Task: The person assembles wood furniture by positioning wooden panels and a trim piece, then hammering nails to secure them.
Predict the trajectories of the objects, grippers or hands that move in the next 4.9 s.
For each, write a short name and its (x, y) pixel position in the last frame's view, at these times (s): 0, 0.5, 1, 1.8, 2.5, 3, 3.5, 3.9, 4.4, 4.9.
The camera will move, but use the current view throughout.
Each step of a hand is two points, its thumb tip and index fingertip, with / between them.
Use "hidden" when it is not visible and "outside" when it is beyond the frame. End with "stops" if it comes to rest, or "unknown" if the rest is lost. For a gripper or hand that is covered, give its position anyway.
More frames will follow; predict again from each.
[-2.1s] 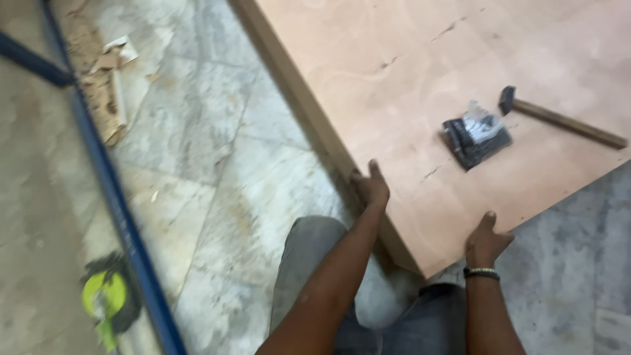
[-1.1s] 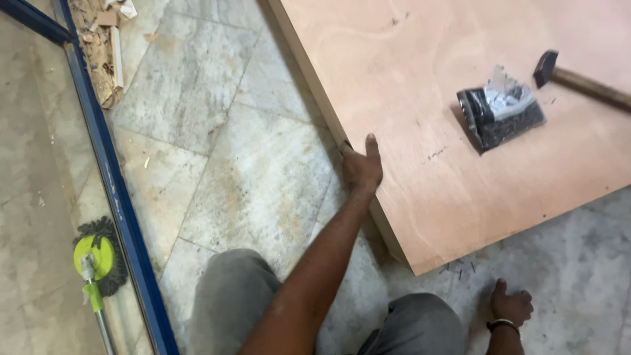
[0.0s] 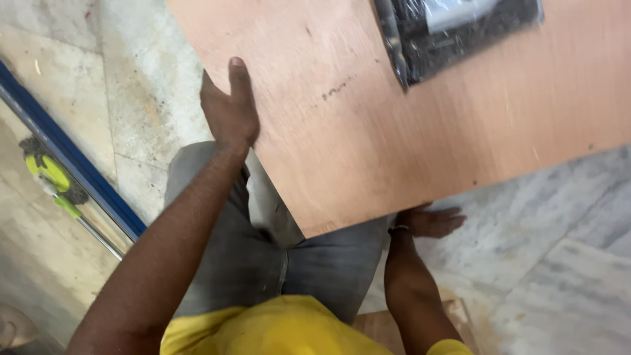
small steel nail: hidden hidden hidden (430, 183) outside outside outside outside hidden hidden
left hand: (237, 60)/(224, 54) (240, 62)/(228, 54) (238, 64)/(223, 52) (238, 64)/(222, 63) (230, 63)/(220, 53) (227, 70)/(216, 64) (227, 68)/(213, 65) (252, 128)/(237, 111) (253, 140)/(235, 121) (257, 132)/(232, 119)
right hand: (435, 198)/(463, 210) (431, 197)/(451, 198) (390, 177)/(404, 170) (421, 208)/(430, 207) (383, 191)/(410, 192) (386, 178)/(393, 168) (453, 212)/(461, 215) (461, 188)/(473, 186) (408, 188)/(413, 191) (387, 199)/(391, 192)

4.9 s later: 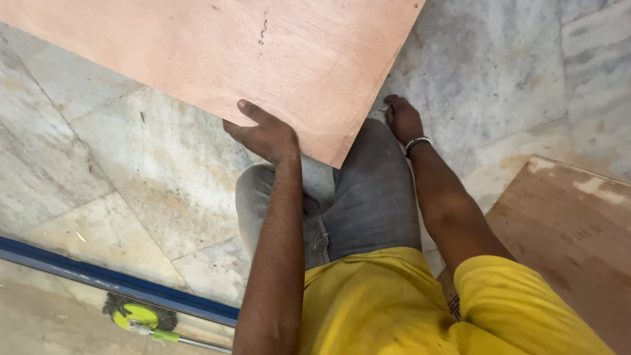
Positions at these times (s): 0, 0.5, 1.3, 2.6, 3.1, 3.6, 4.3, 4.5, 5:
small steel nail: hidden hidden hidden hidden hidden hidden (448, 11) outside outside
left hand: (239, 98)/(221, 116) (252, 134)/(250, 135) (246, 100)/(228, 114) (250, 92)/(221, 115) (253, 95)/(224, 113) (251, 94)/(223, 114) (251, 97)/(225, 109) (250, 101)/(226, 109) (251, 104)/(227, 132)
right hand: (389, 109)/(388, 101) (382, 105)/(384, 102) (388, 100)/(391, 101) (371, 102)/(369, 97) (425, 59)/(422, 63) (403, 28)/(407, 29) outside outside outside

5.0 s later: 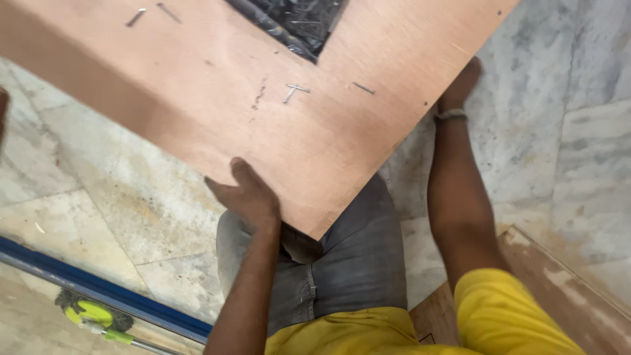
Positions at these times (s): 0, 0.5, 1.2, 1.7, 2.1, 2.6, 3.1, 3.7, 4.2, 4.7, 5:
long narrow plywood strip: (83, 91) (83, 91) (23, 69) (84, 106) (155, 124) (90, 224) (113, 227) (155, 146) (157, 146) (143, 149) (143, 149)
left hand: (235, 160)/(207, 177) (222, 206)/(234, 186) (121, 132)/(149, 149) (267, 221)/(268, 222) (307, 247)/(280, 224) (238, 271)/(242, 260) (241, 274)/(247, 258) (274, 209)/(283, 199) (278, 213)/(286, 202) (268, 220)/(282, 202) (269, 218)/(284, 202)
right hand: (460, 52)/(455, 54) (348, 128)/(366, 88) (250, 152)/(238, 114) (219, 159)/(209, 108) (319, 199)/(344, 167) (297, 275)/(304, 251) (283, 258)/(286, 254) (308, 185)/(312, 179) (311, 174)/(312, 173) stops

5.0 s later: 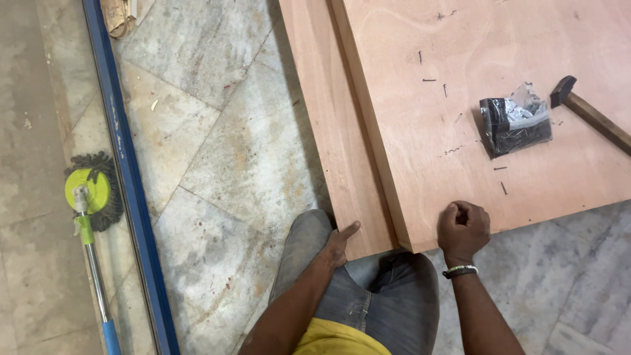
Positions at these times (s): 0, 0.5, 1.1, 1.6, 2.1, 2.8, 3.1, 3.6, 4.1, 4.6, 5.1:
long narrow plywood strip: (337, 123) (333, 126) (335, 127) (339, 143) (353, 144) (342, 147) (351, 135) (349, 149) (351, 149) (352, 135) (357, 145)

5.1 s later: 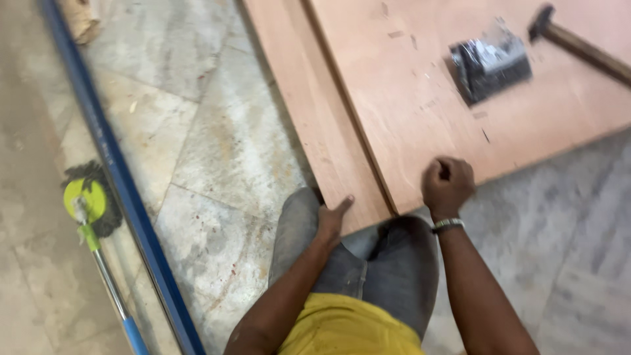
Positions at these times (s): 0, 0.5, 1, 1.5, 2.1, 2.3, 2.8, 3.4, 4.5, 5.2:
long narrow plywood strip: (317, 113) (309, 94) (310, 135) stops
hammer with wooden handle: (582, 48) (582, 48) (582, 48) (582, 48) (582, 48) (582, 48) (572, 64) (442, 211) (416, 180) (418, 181)
small steel nail: (485, 135) (485, 135) (485, 135) (484, 135) (413, 188) (418, 162) (392, 145) (379, 146) (381, 143) (378, 149)
left hand: (351, 197)/(348, 197) (346, 188)/(338, 191) (385, 158)/(361, 152) (420, 182)/(400, 154) (418, 191)/(418, 180) (420, 168)/(423, 155) (388, 149)/(390, 144) (379, 146)/(377, 143) (381, 145)/(380, 143) (380, 155)/(363, 132)
right hand: (437, 161)/(437, 162) (438, 159)/(440, 160) (443, 157)/(445, 155) (476, 134)/(480, 138) (420, 184)/(423, 168) (465, 149)/(466, 140) (573, 101)/(582, 109) (439, 256)/(431, 244) (421, 235)/(426, 207) (420, 232)/(422, 206)

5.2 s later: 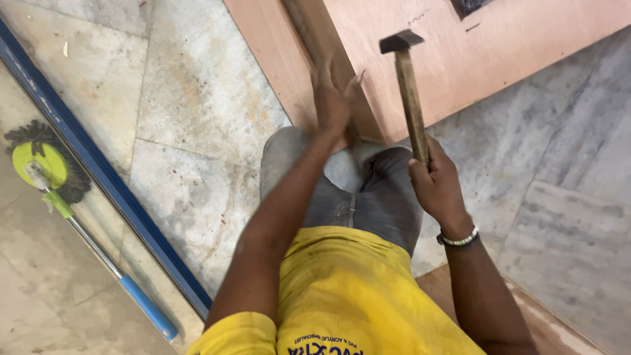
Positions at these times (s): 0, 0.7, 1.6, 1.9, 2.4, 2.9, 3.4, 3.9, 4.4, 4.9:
hammer with wooden handle: (412, 104) (391, 109) (393, 107) (474, 35) (468, 11) outside outside outside outside outside
small steel nail: (362, 75) (368, 93) (366, 94) (364, 71) (364, 71) (364, 71) (364, 71) (364, 71) (364, 71) hidden
left hand: (364, 81)/(344, 56) (368, 91)/(359, 78) (366, 90)/(355, 80) (364, 81)/(344, 64) outside outside outside outside outside outside
right hand: (411, 160)/(413, 133) (413, 150)/(418, 129) (413, 151)/(418, 121) (434, 93)/(435, 72) (429, 79)/(432, 62) (405, 49)/(402, 28) (363, 12)/outside (360, 6)/outside (365, 10)/outside (368, 6)/outside

